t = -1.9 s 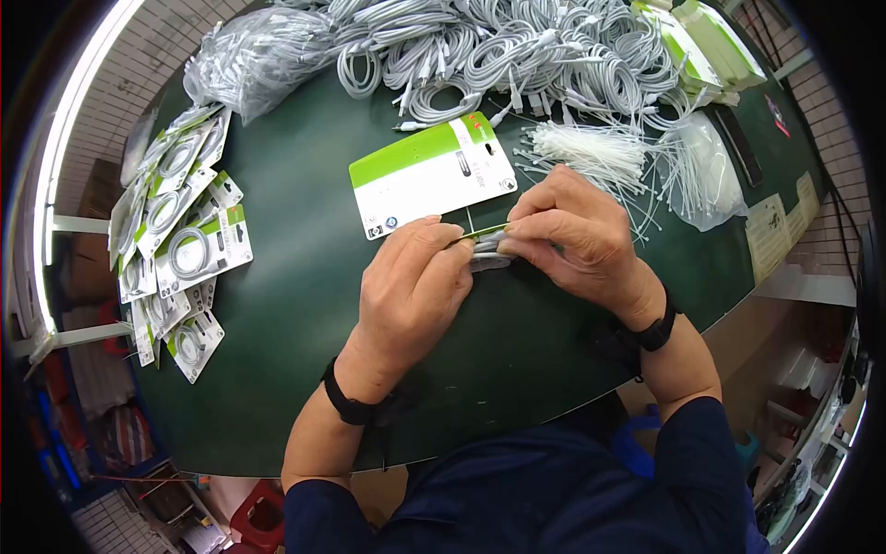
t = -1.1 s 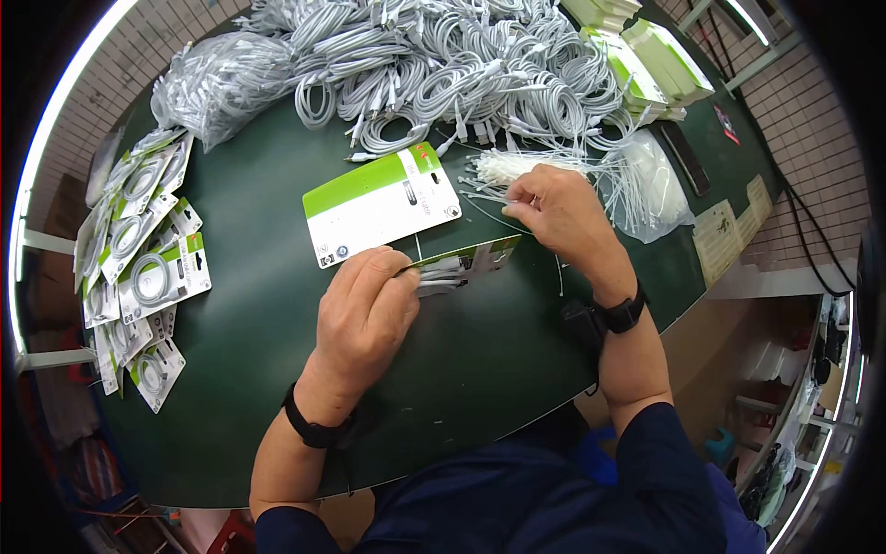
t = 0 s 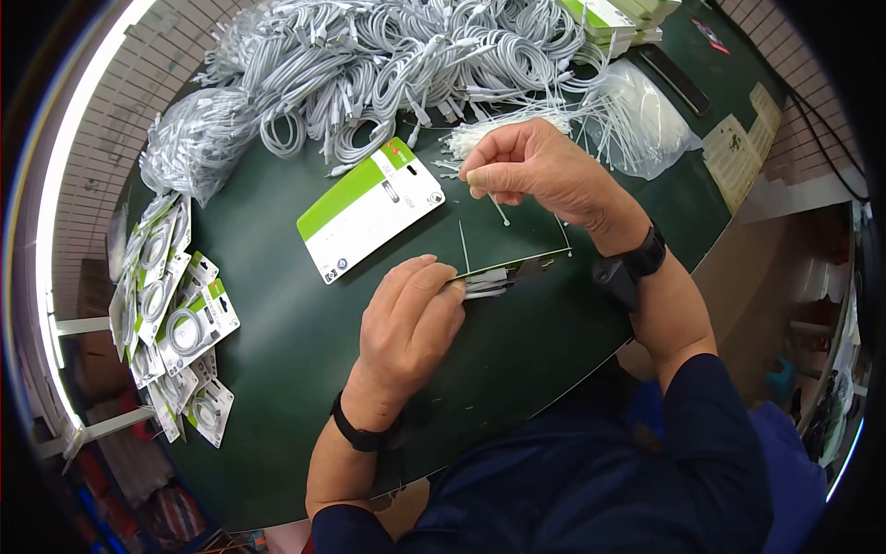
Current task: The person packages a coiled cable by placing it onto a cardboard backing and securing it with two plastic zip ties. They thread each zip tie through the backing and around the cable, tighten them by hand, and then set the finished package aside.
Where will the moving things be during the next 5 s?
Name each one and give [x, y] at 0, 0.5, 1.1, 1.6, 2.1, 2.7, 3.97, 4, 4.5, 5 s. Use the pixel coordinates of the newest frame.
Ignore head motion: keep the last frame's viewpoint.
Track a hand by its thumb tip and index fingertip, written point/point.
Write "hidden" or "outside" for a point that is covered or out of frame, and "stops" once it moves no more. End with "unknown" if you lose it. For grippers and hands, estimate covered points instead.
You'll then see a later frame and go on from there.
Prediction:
green and white cardboard backing: [498, 270] [486, 263] [485, 263] [486, 264] [487, 265] [493, 269] [470, 307] [461, 307] [466, 298] [467, 298]
coiled white cable: [483, 284] [473, 279] [477, 279] [477, 280] [476, 280] [480, 288] [465, 310] [461, 307] [456, 295] [459, 295]
white zip tie: [490, 197] [457, 189] [446, 222] [443, 227] [455, 259] hidden hidden hidden [421, 254] [419, 247]
left hand: [448, 290]/[453, 287] [438, 287]/[441, 283] [439, 287]/[443, 281] [439, 287]/[443, 283] [440, 291]/[445, 281] [444, 298]/[447, 296] [429, 285]/[426, 268] stops
right hand: [471, 181]/[467, 181] [457, 190]/[447, 187] [433, 202]/[435, 200] [433, 221]/[440, 219] [436, 219]/[440, 235] [446, 266]/[434, 256] [442, 273]/[434, 260] [441, 270]/[436, 257] [426, 257]/[431, 244] [417, 250]/[425, 238]

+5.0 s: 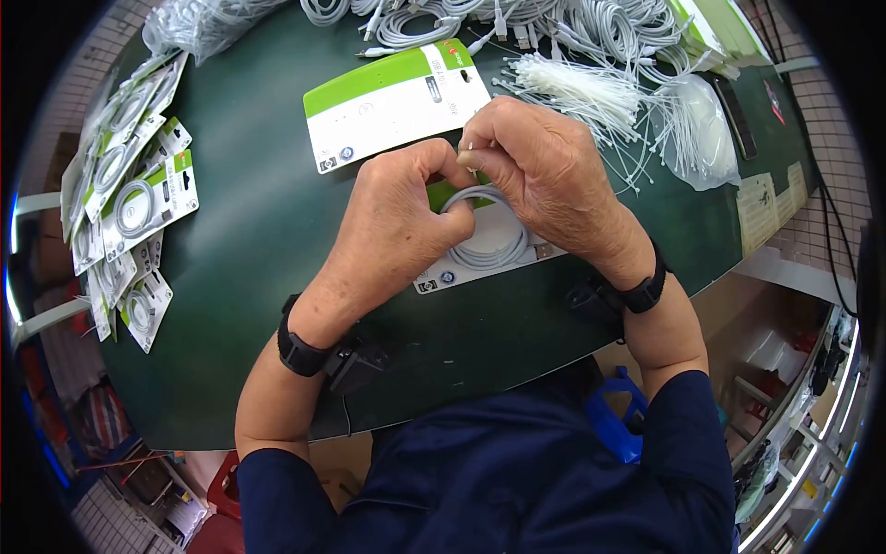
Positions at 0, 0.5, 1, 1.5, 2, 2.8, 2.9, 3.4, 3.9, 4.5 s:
green and white cardboard backing: [494, 235] [496, 233] [493, 230] [484, 225] [475, 205] [460, 207] [461, 207] [462, 208] [461, 219] [466, 197]
coiled white cable: [486, 229] [487, 232] [484, 229] [475, 229] [463, 213] [451, 215] [450, 215] [451, 216] [450, 222] [452, 209]
white zip tie: [469, 155] [476, 146] [469, 161] [486, 230] [470, 206] [470, 192] [470, 192] [470, 190] [458, 180] [453, 176]
left hand: [451, 207]/[454, 193] [459, 214]/[464, 195] [458, 204]/[461, 182] [463, 202]/[474, 180] [439, 188]/[451, 167] [421, 191]/[439, 162] [420, 194]/[439, 162] [422, 195]/[442, 163] [427, 195]/[448, 167] [420, 184]/[444, 155]
right hand: [464, 158]/[481, 147] [473, 136]/[485, 131] [482, 156]/[469, 146] [501, 237]/[474, 222] [488, 207]/[478, 196] [476, 202]/[482, 213] [476, 202]/[482, 213] [485, 206]/[484, 209] [481, 220]/[469, 207] [485, 192]/[500, 178]

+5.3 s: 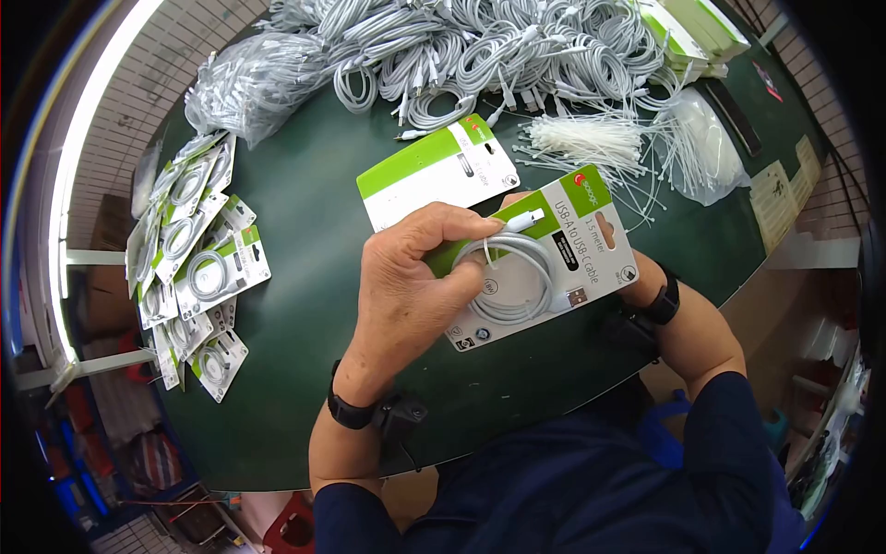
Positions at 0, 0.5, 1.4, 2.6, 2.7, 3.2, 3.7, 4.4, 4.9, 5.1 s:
green and white cardboard backing: [532, 260] [537, 278] [505, 221] [504, 181] [508, 174] [500, 188] [488, 225] [484, 223] [488, 217] [495, 222]
coiled white cable: [504, 278] [514, 293] [489, 257] [492, 215] [497, 205] [490, 212] [485, 240] [493, 229] [497, 225] [504, 232]
white zip tie: [487, 251] [516, 231] hidden hidden hidden hidden hidden hidden hidden hidden
left hand: [461, 263]/[492, 227] [479, 280]/[521, 238] [456, 246]/[455, 194] [484, 223]/[420, 155] [484, 224]/[439, 169] [462, 228]/[454, 198] [458, 225]/[435, 175] [478, 219]/[467, 193] [485, 211]/[473, 182] [490, 217]/[478, 188]
right hand: [543, 297]/[493, 210] [532, 221]/[536, 218] [530, 173]/[521, 170] [516, 194]/[502, 177] [524, 187]/[512, 170] [543, 160]/[595, 71] [505, 238]/[473, 169] [498, 220]/[493, 181] [500, 211]/[495, 186] [501, 214]/[486, 195]

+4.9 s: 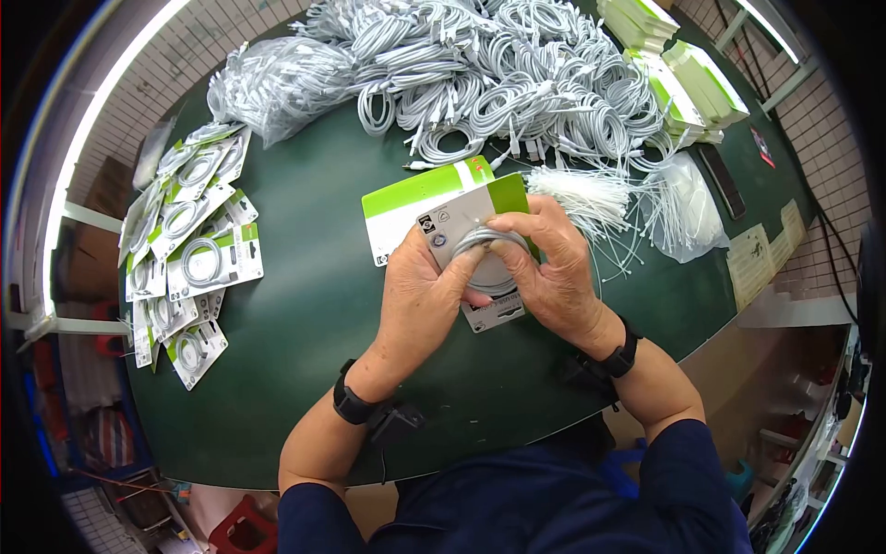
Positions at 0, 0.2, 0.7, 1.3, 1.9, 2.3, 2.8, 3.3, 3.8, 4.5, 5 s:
green and white cardboard backing: [482, 252] [488, 258] [472, 235] [457, 231] [440, 221] [441, 223] [455, 220] [444, 221] [456, 220] [457, 221] [455, 233]
coiled white cable: [489, 260] [494, 268] [480, 249] [466, 250] [453, 234] [460, 220] [466, 220] [453, 225] hidden hidden hidden
white zip tie: hidden hidden hidden hidden hidden [395, 182] [391, 189] [390, 177] [386, 163] [390, 162] [416, 195]
white zip tie: hidden hidden hidden hidden hidden hidden hidden [553, 215] [563, 243] [561, 244] [586, 248]
left hand: [480, 246]/[473, 219] [484, 253]/[477, 225] [459, 241]/[458, 212] [454, 245]/[449, 219] [390, 246]/[418, 206] [423, 237]/[437, 204] [431, 237]/[444, 206] [431, 236]/[439, 203] [471, 261]/[458, 223] [469, 257]/[463, 226] [470, 262]/[457, 252]
right hand: [494, 248]/[493, 226] [494, 251]/[484, 232] [535, 221]/[538, 159] [544, 215]/[553, 213] [551, 210]/[551, 202] [556, 210]/[559, 206] [551, 215]/[559, 210] [562, 204]/[565, 198] [558, 197]/[565, 193] [551, 205]/[550, 195] [565, 250]/[574, 235]

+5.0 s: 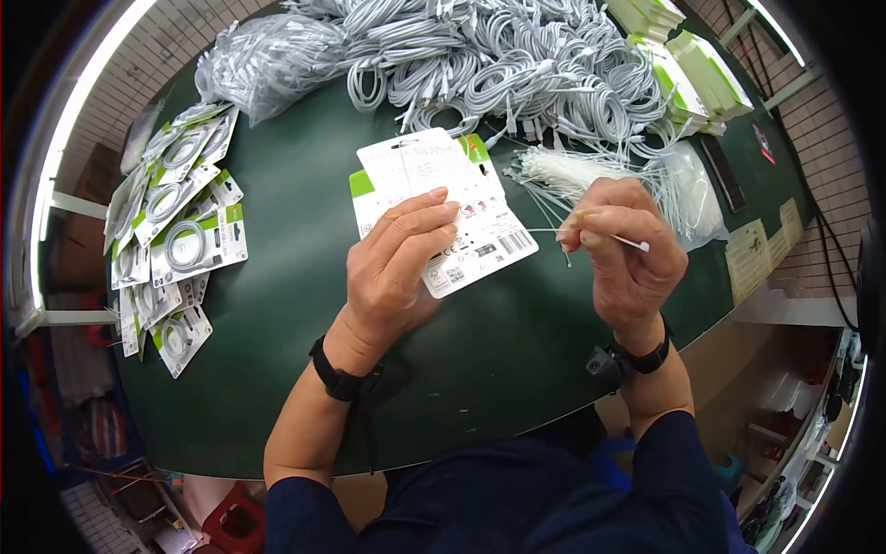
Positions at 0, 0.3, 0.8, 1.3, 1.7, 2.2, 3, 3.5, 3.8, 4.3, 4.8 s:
green and white cardboard backing: [446, 213] [447, 216] [444, 217] [447, 224] [537, 326] [471, 257] [478, 267] [470, 247] [467, 243] [468, 247] [492, 270]
coiled white cable: hidden hidden hidden hidden hidden [482, 267] [484, 269] [478, 253] [475, 250] [477, 251] [495, 274]
white zip tie: [406, 172] [414, 171] [418, 172] [437, 176] [453, 234] hidden hidden hidden hidden hidden hidden
white zip tie: hidden hidden hidden [486, 184] [510, 243] hidden hidden hidden hidden hidden hidden
white zip tie: [588, 233] [562, 267] [539, 264] [505, 274] [573, 272] [539, 257] [494, 238] [488, 273] [487, 271] [480, 264] [496, 242]
left hand: [462, 244]/[448, 233] [472, 253]/[452, 242] [470, 252]/[448, 243] [478, 266]/[465, 252] [526, 318]/[536, 304] [432, 212]/[453, 192] [476, 238]/[474, 203] [463, 233]/[461, 199] [457, 225]/[456, 197] [457, 227]/[456, 199] [483, 247]/[481, 210]
right hand: [566, 234]/[576, 218] [538, 263]/[543, 250] [526, 266]/[526, 250] [506, 276]/[498, 269] [555, 306]/[549, 295] [539, 244]/[544, 218] [496, 247]/[500, 238] [495, 283]/[493, 277] [488, 301]/[507, 295] [482, 299]/[499, 295] [504, 239]/[517, 233]

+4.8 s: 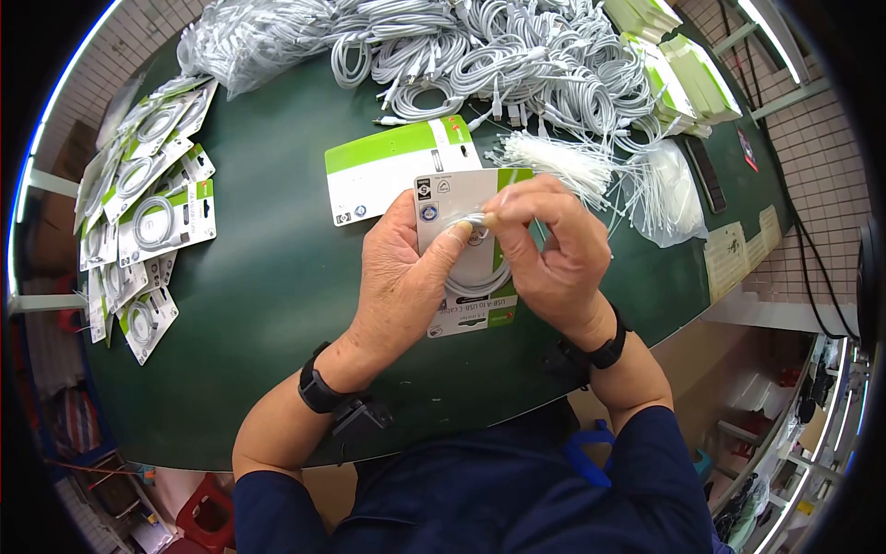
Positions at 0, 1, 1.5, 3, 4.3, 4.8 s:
green and white cardboard backing: [472, 252] [469, 249] [468, 249] [467, 259] [502, 273] [506, 284]
coiled white cable: [475, 256] [473, 254] [471, 253] [475, 265] [506, 287] [508, 297]
white zip tie: [479, 222] [479, 231] [477, 232] [486, 240] [506, 269] [508, 273]
left hand: [464, 227]/[463, 189] [462, 225]/[459, 189] [460, 225]/[460, 190] [471, 240]/[466, 196] [496, 264]/[492, 225] [501, 273]/[499, 237]
right hand: [487, 220]/[503, 213] [503, 245]/[485, 224] [496, 239]/[481, 223] [492, 228]/[490, 215] [520, 237]/[501, 230] [485, 208]/[497, 217]

